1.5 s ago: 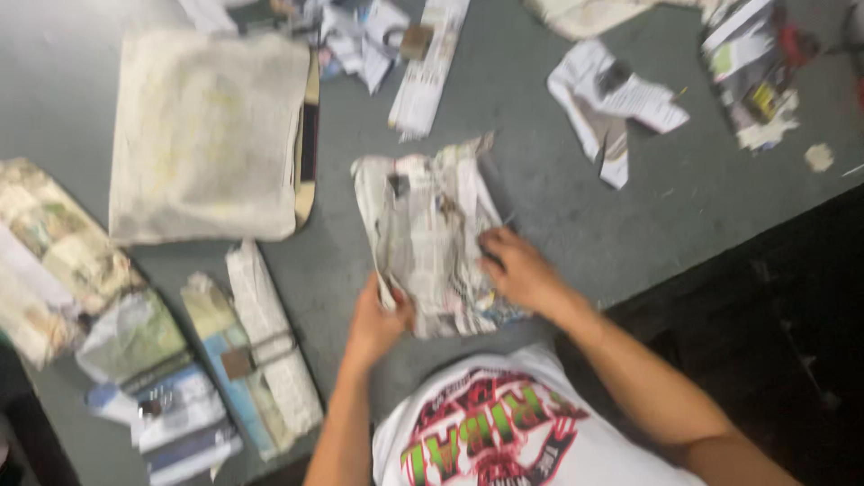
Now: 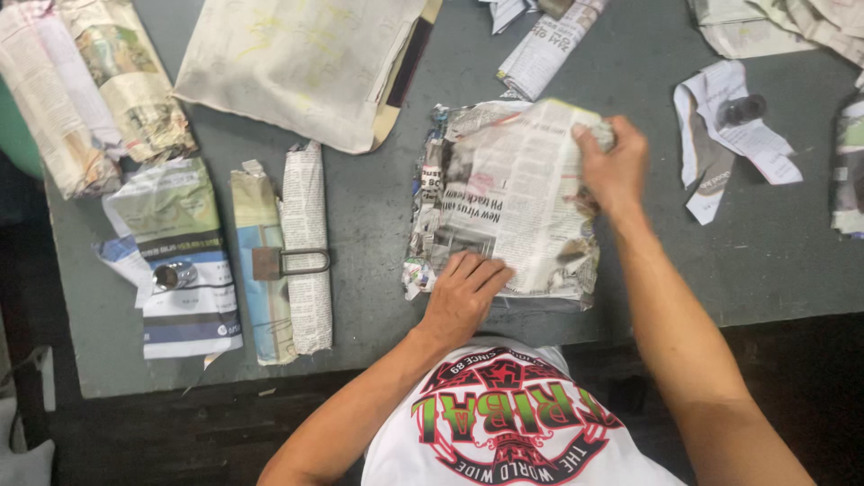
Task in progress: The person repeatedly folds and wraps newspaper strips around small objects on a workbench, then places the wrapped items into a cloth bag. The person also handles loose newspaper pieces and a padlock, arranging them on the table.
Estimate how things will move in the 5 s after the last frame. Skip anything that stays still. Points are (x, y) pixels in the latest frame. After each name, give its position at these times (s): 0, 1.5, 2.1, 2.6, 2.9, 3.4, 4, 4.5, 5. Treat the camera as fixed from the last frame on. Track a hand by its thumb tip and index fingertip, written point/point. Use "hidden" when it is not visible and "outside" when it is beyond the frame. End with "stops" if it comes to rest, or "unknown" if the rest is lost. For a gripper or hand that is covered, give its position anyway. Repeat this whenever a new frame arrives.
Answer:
stack of folded newspaper sheets: (505, 203) (509, 221) (509, 224) (511, 225) (508, 227) (497, 224) (503, 251) stops
left hand: (490, 290)/(505, 269) (512, 171)/(512, 137) (506, 172)/(502, 128) (490, 143)/(479, 92) (475, 154)/(474, 116) (421, 168)/(408, 161) (427, 282)/(416, 266) (413, 239)/(401, 223) (409, 240)/(409, 229)
right hand: (579, 133)/(585, 137) (514, 219)/(530, 176) (513, 259)/(528, 213) (512, 262)/(525, 214) (566, 275)/(606, 234) (561, 291)/(610, 269) (588, 231)/(602, 211) (591, 231)/(600, 212) (609, 228)/(602, 214)

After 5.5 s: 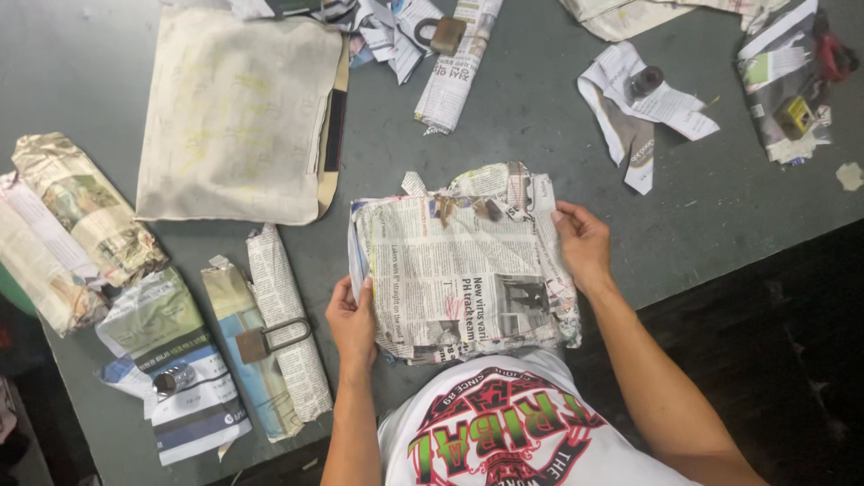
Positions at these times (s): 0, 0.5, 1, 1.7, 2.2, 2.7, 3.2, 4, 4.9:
stack of folded newspaper sheets: (459, 270) (458, 263) (456, 256) (463, 256) (458, 257) (453, 253) (454, 255) (454, 253) (464, 252)
newspaper strip with red markings: (553, 246) (583, 236) (555, 206) (592, 228) (595, 219) (597, 221) (603, 226) (611, 220) (617, 215)
left hand: (367, 281)/(366, 273) (354, 286)/(344, 272) (530, 259)/(544, 235) (555, 226)/(568, 199) (588, 229)/(570, 193) (576, 235)/(569, 193) (575, 234)/(570, 191) (573, 234)/(567, 192) (552, 195)/(547, 157)
right hand: (554, 216)/(551, 205) (589, 203)/(589, 187) (551, 233)/(576, 185) (606, 212)/(615, 199) (614, 203)/(619, 190) (619, 200)/(628, 184) (653, 191)/(648, 183) (628, 211)/(656, 183) (632, 213)/(637, 196)

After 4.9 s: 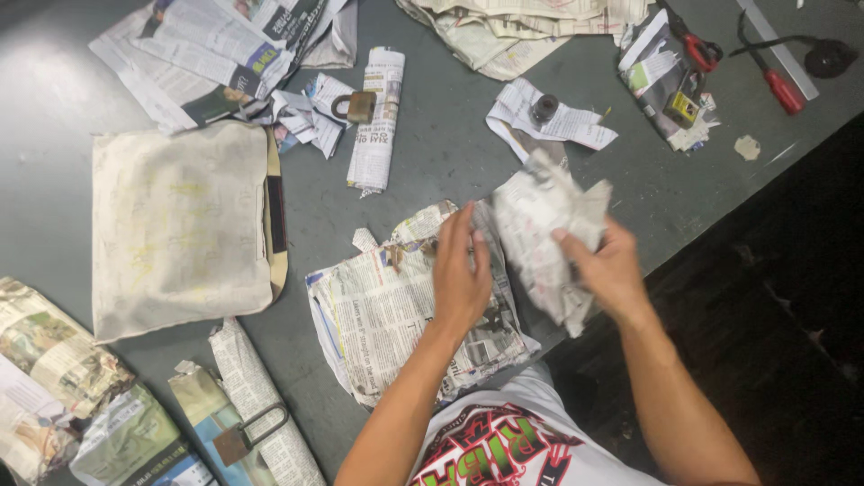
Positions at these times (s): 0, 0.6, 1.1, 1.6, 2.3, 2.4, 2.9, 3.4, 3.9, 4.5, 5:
newspaper strip with red markings: (547, 240) (417, 288) (425, 303) (427, 308) (450, 264) (450, 261) (434, 262) (443, 267) (449, 264) (439, 267) (441, 266)
left hand: (482, 238)/(470, 205) (402, 309)/(380, 280) (404, 304)/(389, 279) (423, 313)/(412, 285) (375, 338)/(375, 328) (359, 336)/(362, 329) (306, 323)/(319, 310) (318, 317)/(325, 310) (311, 311)/(331, 314) (322, 321)/(334, 321) (331, 320)/(329, 311)
right hand: (558, 236)/(559, 220) (449, 285)/(443, 274) (451, 304)/(427, 268) (461, 303)/(439, 294) (504, 212)/(505, 198) (514, 208)/(516, 196) (516, 211)/(522, 204) (530, 207)/(531, 208) (542, 203)/(542, 203) (516, 215)/(514, 225) (518, 216)/(515, 225)

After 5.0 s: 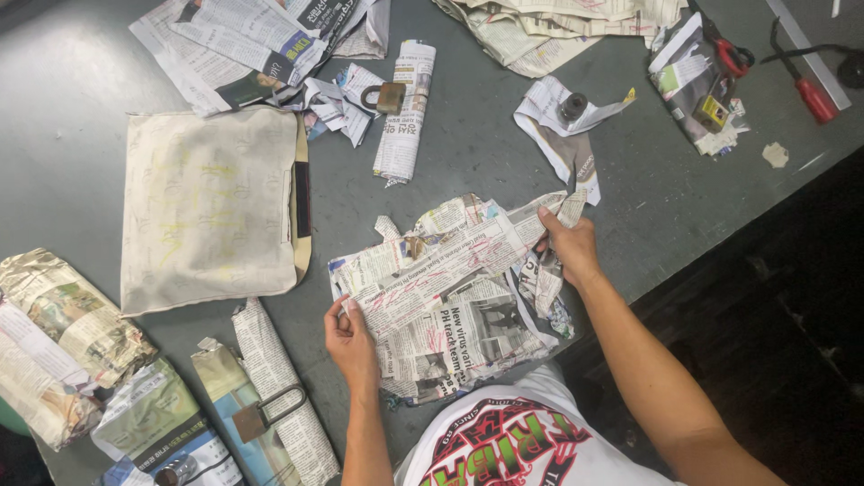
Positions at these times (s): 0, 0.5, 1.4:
left hand: (352, 304)/(350, 296) (360, 305)/(354, 298) (345, 309)/(360, 313)

